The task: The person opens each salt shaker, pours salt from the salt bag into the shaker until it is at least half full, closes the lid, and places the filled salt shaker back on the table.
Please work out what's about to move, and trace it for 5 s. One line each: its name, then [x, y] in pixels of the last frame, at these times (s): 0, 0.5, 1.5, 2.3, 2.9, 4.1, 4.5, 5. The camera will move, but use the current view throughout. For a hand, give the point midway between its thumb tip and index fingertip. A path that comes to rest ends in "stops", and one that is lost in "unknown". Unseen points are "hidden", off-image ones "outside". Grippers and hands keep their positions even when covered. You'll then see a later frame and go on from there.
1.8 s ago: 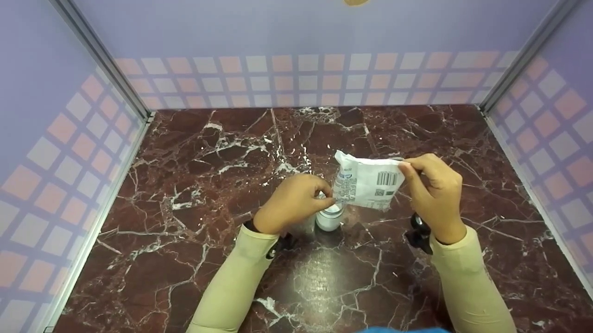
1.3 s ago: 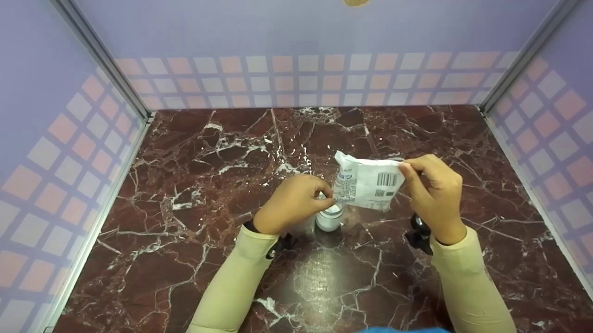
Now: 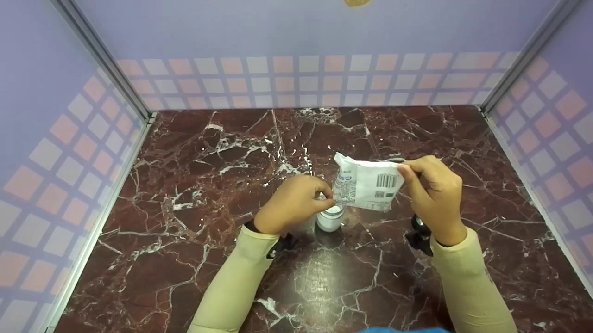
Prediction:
white printed salt bag: [367, 184] [366, 184] [366, 184] [371, 182] [384, 179] [394, 186] [383, 183] [359, 183]
left hand: [330, 198] [330, 198] [330, 200] [331, 196] [343, 187] [374, 169] [364, 167] [344, 169]
right hand: [395, 165] [393, 165] [395, 165] [405, 163] [421, 171] [425, 209] stops

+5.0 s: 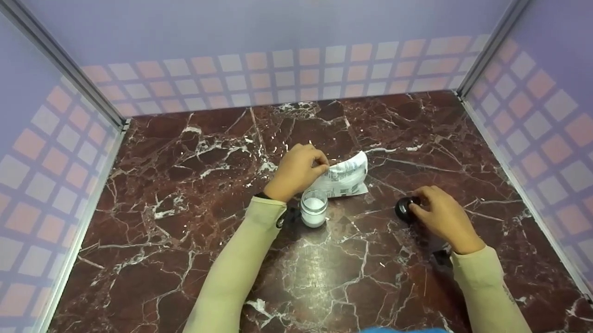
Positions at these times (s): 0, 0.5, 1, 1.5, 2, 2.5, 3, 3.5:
white printed salt bag: [340, 177] [337, 174] [335, 173] [331, 168] stops
black salt shaker lid: [408, 209] [405, 209] [390, 200] [325, 192] [311, 197] stops
left hand: [325, 164] [323, 158] [315, 153] [311, 198] stops
right hand: [407, 197] [406, 198] [393, 189] [329, 183] [312, 186] [311, 190] [308, 195] [315, 193]

